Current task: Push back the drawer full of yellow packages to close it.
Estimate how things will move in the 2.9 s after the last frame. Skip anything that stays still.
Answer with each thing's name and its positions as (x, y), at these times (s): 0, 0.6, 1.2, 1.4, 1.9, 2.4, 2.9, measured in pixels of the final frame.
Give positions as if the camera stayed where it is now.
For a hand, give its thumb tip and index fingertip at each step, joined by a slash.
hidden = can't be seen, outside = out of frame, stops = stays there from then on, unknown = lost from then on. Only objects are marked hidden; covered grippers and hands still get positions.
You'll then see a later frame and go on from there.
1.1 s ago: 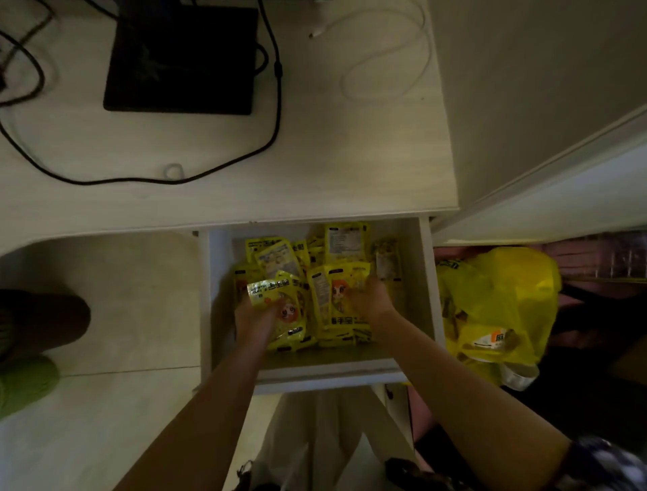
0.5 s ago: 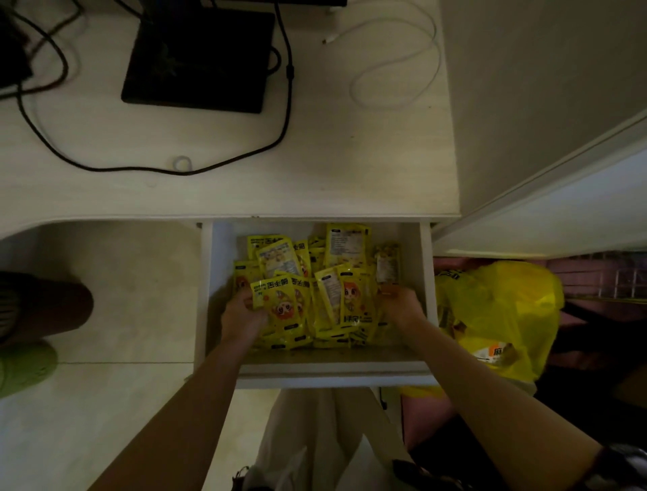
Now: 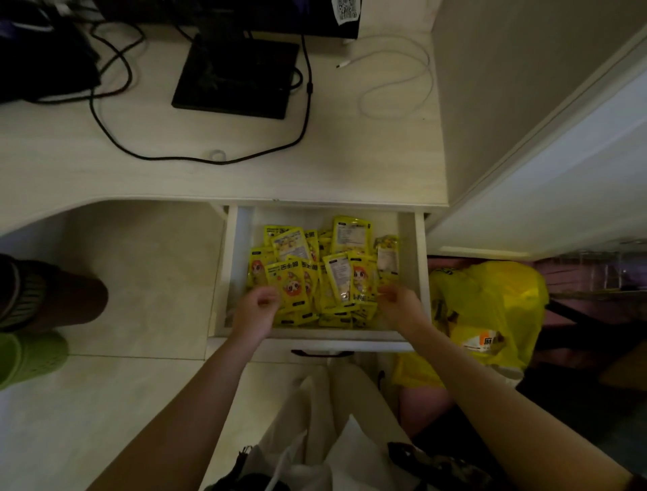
white drawer with black handle: (321, 278) (321, 278) (326, 276) (326, 270) (325, 254) (325, 234) (324, 225)
left hand: (280, 300)/(280, 290) (250, 359)/(256, 362) (257, 337)/(256, 334) (258, 322)/(257, 320) (262, 285)/(259, 282) (266, 235)/(266, 238) (272, 213)/(270, 208)
right hand: (382, 296)/(376, 289) (377, 368)/(368, 368) (385, 340)/(388, 337) (386, 328)/(388, 323) (383, 289)/(387, 288) (382, 240)/(381, 247) (376, 223)/(375, 218)

